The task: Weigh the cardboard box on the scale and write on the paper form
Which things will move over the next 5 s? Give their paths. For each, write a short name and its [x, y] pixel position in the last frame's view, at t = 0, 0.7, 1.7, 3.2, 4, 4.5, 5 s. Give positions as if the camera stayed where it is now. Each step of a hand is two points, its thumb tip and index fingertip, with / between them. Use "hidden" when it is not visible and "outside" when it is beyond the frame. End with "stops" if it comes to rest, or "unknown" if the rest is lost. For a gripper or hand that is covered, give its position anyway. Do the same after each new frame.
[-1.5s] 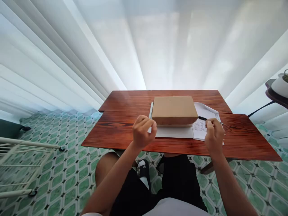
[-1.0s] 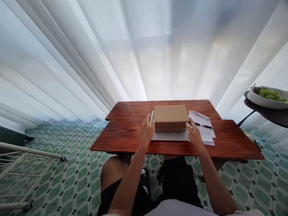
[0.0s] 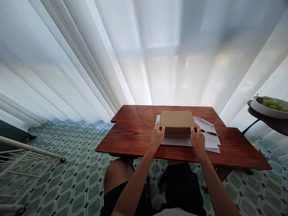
brown cardboard box: [178, 123] [165, 120] [134, 127] [130, 129] stops
black pen: [209, 133] [209, 133] [209, 133] [209, 133] [209, 133] [210, 128] [225, 142]
left hand: [164, 126]/[160, 121] [148, 128]/[146, 121] [115, 133]/[113, 130] [175, 145]/[182, 143] [215, 158]/[220, 153] [214, 159]/[219, 153] [214, 157]/[216, 152]
right hand: [193, 127]/[194, 123] [180, 123]/[181, 119] [148, 125]/[147, 123] [189, 132]/[189, 133] [213, 134]/[212, 131] [214, 132]/[215, 133] [215, 135]/[216, 137]

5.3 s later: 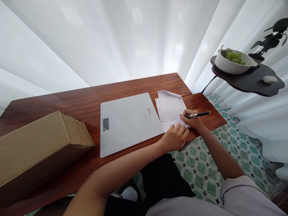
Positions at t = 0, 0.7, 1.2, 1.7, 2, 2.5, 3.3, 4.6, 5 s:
right hand: [179, 115]/[185, 119] [179, 114]/[183, 119] [178, 114]/[183, 119] [179, 114]/[183, 119] [180, 113]/[183, 119] [180, 113]/[183, 119] [180, 113]/[183, 119] [180, 113]/[183, 119] [184, 106]/[187, 113]

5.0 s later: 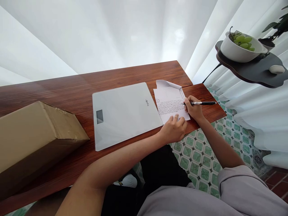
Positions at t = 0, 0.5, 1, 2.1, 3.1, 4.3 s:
brown cardboard box: [38, 142] [38, 142] [38, 142] [38, 142] [38, 142] [30, 146]
black pen: [200, 103] [195, 105] [180, 97] stops
left hand: [184, 128]/[182, 124] [185, 129]/[184, 123] [185, 136]/[189, 132] [65, 162]/[72, 155] outside outside
right hand: [184, 98]/[187, 105] [188, 95]/[189, 96] [185, 98]/[186, 93] [188, 97]/[189, 97] [126, 91]/[128, 83] [53, 137]/[66, 118]

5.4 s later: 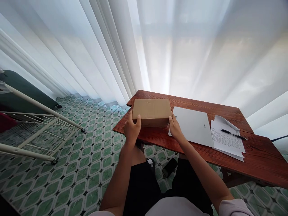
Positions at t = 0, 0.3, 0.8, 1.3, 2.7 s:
brown cardboard box: [152, 112] [162, 110] [183, 109] [197, 114] [200, 119]
left hand: [138, 115]/[132, 110] [148, 113]/[141, 106] [169, 111]/[162, 104] [177, 111]/[177, 108] [174, 108]/[174, 105]
right hand: [170, 115]/[169, 109] [181, 114]/[179, 107] [205, 116]/[201, 109] unknown

